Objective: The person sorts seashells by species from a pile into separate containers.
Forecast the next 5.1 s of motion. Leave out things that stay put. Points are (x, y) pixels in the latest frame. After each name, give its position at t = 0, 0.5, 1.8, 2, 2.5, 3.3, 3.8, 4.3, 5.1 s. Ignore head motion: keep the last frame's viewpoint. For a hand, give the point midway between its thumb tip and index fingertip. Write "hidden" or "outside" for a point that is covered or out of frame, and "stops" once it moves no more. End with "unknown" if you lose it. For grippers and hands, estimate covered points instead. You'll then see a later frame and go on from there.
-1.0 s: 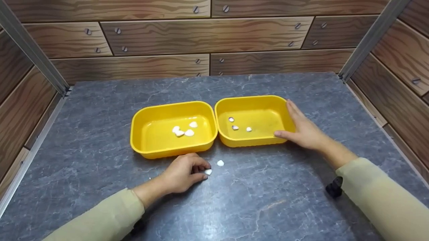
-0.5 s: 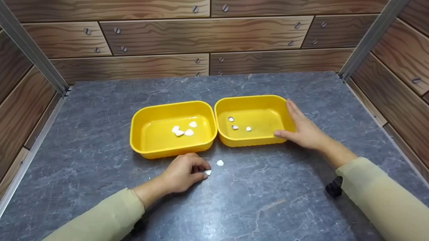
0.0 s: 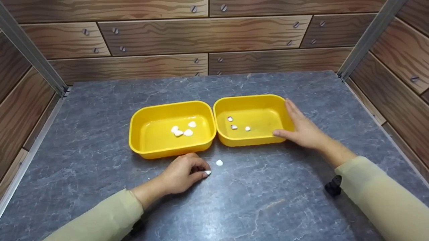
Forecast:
small white seashell: (208, 172) (209, 173) (228, 149) (234, 139) (246, 118) (245, 122) stops
left hand: (214, 174) (215, 175) (235, 151) (241, 141) (252, 123) (253, 113) (253, 119) (248, 142) (229, 161)

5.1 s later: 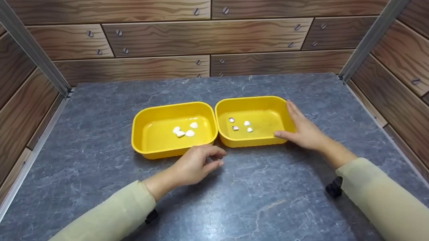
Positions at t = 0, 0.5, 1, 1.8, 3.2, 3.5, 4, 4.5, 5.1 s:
small white seashell: (221, 163) (221, 163) (221, 163) (221, 164) (223, 168) (223, 164) (232, 135) (239, 120) hidden
left hand: (231, 161) (228, 167) (227, 166) (227, 167) (227, 171) (229, 166) (239, 138) (245, 125) unknown

